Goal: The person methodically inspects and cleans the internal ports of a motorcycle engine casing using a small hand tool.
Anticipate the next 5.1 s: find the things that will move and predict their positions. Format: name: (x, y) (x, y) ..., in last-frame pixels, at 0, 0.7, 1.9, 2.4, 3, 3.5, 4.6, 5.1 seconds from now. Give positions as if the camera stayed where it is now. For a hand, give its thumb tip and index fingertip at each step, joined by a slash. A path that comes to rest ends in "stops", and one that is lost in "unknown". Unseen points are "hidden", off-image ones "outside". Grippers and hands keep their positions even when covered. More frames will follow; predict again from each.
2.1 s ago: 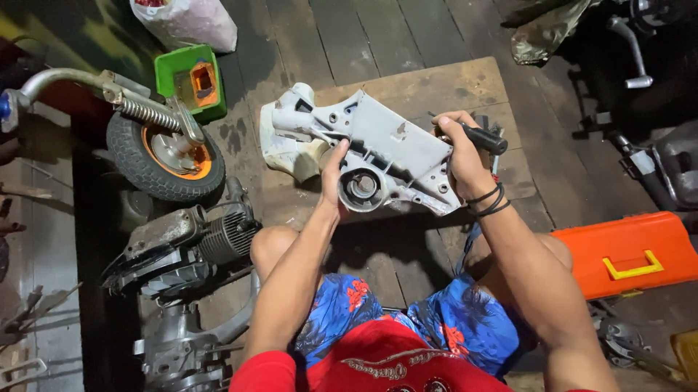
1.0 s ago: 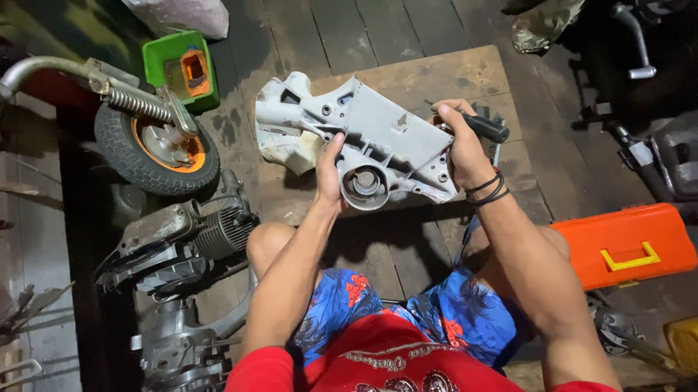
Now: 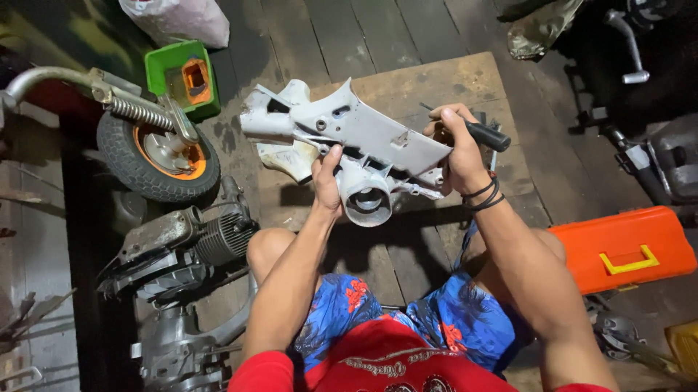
light grey metal casing: (360, 147) (362, 144) (352, 138) (348, 135) stops
black-handled screwdriver: (472, 128) (473, 123) (480, 188) (461, 172) (471, 178) (474, 181) (471, 177) (460, 172)
left hand: (341, 140)/(344, 141) (341, 136)/(343, 143) (327, 136)/(333, 139) (311, 131)/(324, 132) (314, 132)/(325, 130) (312, 132)/(323, 130) (309, 131)/(321, 128) (304, 133)/(320, 126)
right hand: (447, 111)/(435, 117) (449, 102)/(440, 108) (434, 167)/(435, 162) (421, 169)/(418, 164) (426, 167)/(427, 164) (428, 164)/(428, 165) (426, 161)/(423, 165) (418, 158)/(416, 160)

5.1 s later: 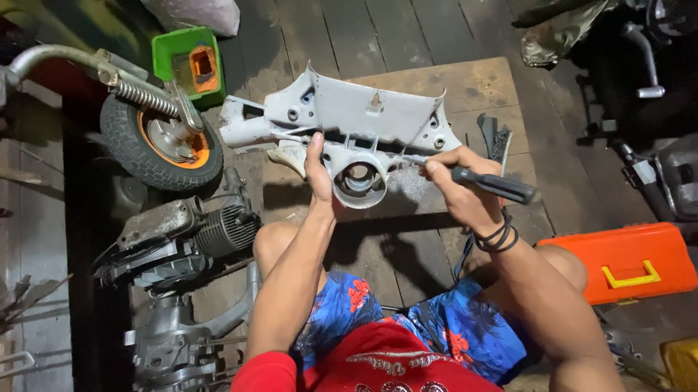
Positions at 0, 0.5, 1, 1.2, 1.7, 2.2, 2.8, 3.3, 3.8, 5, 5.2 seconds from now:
black-handled screwdriver: (471, 179) (465, 179) (462, 184) (467, 190) (460, 190) (464, 190) (471, 199) (452, 189) (453, 191) (455, 197) (460, 210)
left hand: (313, 128)/(328, 123) (314, 128)/(330, 122) (311, 127)/(329, 121) (312, 127)/(328, 120) (307, 132)/(327, 124) (306, 130)/(328, 123) (313, 128)/(327, 128) (321, 126)/(332, 133) (325, 129)/(334, 137) (320, 125)/(333, 129) (311, 131)/(336, 125)
right hand: (429, 162)/(427, 163) (427, 161)/(424, 167) (425, 164)/(422, 166) (433, 166)/(430, 165) (427, 165)/(425, 163) (430, 166)/(426, 163) (440, 169)/(436, 164) (423, 166)/(419, 164) (422, 170)/(419, 168) (423, 170)/(419, 168) (423, 181)/(421, 175)

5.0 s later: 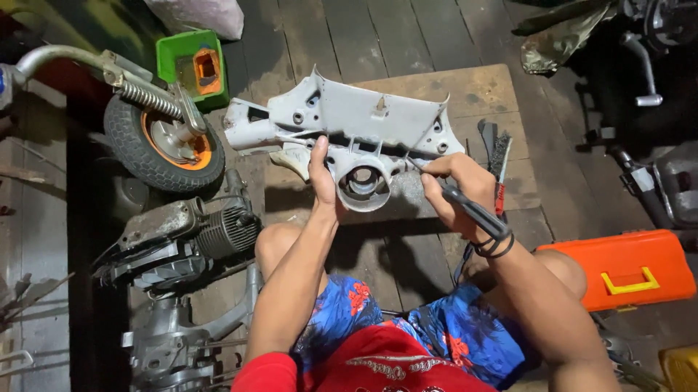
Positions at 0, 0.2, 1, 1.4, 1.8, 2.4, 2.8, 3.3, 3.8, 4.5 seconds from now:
light grey metal casing: (359, 133) (357, 134) (359, 138) (358, 130) (355, 126) (352, 122) (349, 123) (348, 121) (352, 126) (352, 127)
black-handled screwdriver: (458, 199) (462, 212) (449, 221) (451, 214) (452, 208) (448, 212) (440, 208) (452, 209) (538, 178) (521, 177)
left hand: (324, 127)/(337, 131) (315, 133)/(339, 128) (318, 134)/(338, 127) (314, 132)/(339, 135) (313, 121)/(339, 137) (311, 126)/(335, 137) (309, 128)/(332, 137) stops
right hand: (426, 172)/(422, 170) (426, 183)/(425, 177) (408, 196)/(405, 191) (412, 190)/(413, 184) (417, 179)/(420, 174) (415, 188)/(417, 184) (408, 187)/(408, 183) (418, 180)/(418, 176) (493, 147)/(492, 166) (484, 140)/(483, 169)

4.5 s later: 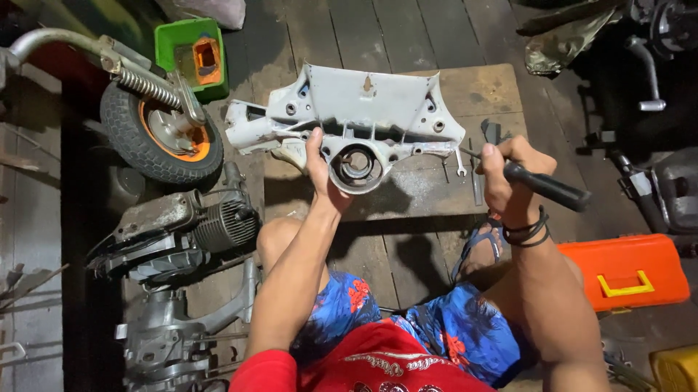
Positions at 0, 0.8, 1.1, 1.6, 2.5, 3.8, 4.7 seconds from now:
black-handled screwdriver: (526, 177) (523, 178) (542, 179) (499, 193) (497, 187) (484, 180) (522, 162)
left hand: (314, 126)/(331, 128) (313, 126)/(331, 128) (315, 129)/(335, 129) (319, 129)/(338, 125) (319, 127)/(342, 123) (316, 127)/(333, 120) (363, 144)/(358, 157)
right hand: (491, 140)/(488, 168) (486, 142)/(487, 168) (512, 136)/(507, 153) (456, 161)/(465, 169) (454, 161)/(461, 176) (445, 156)/(449, 167) (487, 125)/(483, 128)

